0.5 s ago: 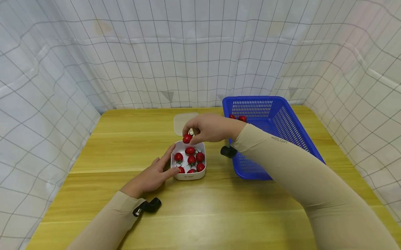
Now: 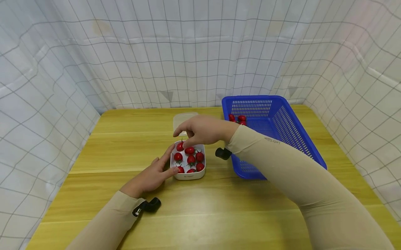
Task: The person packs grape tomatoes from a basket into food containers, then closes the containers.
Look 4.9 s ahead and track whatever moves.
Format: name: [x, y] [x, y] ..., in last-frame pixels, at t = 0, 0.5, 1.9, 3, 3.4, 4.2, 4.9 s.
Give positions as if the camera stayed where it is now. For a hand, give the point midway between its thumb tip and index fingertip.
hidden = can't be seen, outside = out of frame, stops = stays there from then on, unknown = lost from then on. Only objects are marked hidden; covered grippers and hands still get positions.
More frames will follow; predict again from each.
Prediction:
red grape tomato: [180, 147] [182, 164] stops
right hand: [173, 141] [222, 105] [230, 142] [230, 144] stops

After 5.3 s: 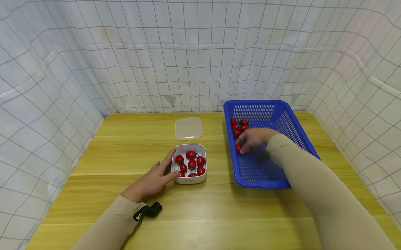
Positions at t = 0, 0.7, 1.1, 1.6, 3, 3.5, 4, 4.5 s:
red grape tomato: [238, 148] [238, 149] [238, 149] [239, 150] [239, 131] [209, 136] [193, 144] [179, 163]
right hand: [232, 151] [232, 152] [232, 153] [233, 153] [229, 136] [201, 140] [186, 148] [187, 136]

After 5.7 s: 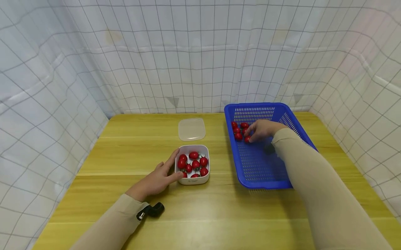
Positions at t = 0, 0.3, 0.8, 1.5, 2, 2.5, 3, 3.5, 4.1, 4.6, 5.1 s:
red grape tomato: [248, 140] [248, 140] [249, 141] [247, 123] [212, 132] [193, 141] [192, 143] [189, 171] stops
right hand: [241, 140] [242, 141] [243, 142] [238, 127] [205, 135] [186, 144] [184, 146] [183, 140] [234, 127] [231, 138] [231, 140]

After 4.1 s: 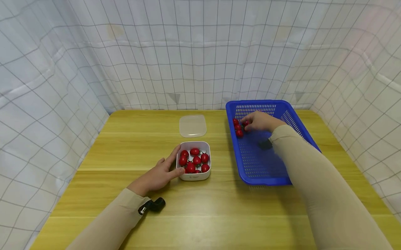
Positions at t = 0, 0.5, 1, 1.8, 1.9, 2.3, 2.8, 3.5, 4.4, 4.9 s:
red grape tomato: [239, 133] [239, 135] [239, 136] [239, 137] [239, 137] [240, 138] [239, 138] [242, 137] [227, 125] [217, 132]
right hand: [235, 124] [232, 135] [232, 137] [232, 140] [232, 140] [232, 141] [233, 142] [235, 142] [219, 129] [209, 137]

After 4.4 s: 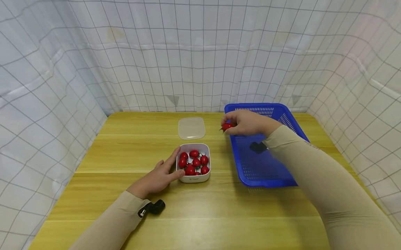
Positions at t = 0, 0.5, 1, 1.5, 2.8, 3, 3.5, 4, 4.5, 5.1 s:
red grape tomato: [226, 127] [216, 134] [213, 140] stops
right hand: [218, 131] [208, 139] [206, 144] stops

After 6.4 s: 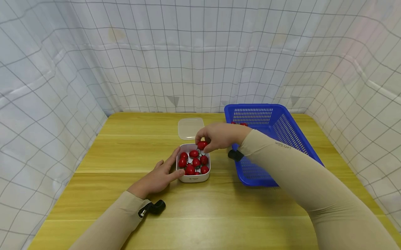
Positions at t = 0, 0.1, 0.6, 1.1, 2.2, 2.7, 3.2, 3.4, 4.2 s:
red grape tomato: [202, 145] [202, 146] [203, 148] [203, 149] [195, 162] stops
red grape tomato: hidden hidden hidden hidden hidden [245, 131] [245, 132] [247, 134] [246, 118]
right hand: [195, 150] [195, 151] [196, 153] [196, 153] [196, 132] [234, 119] [239, 133] [240, 134] [238, 121]

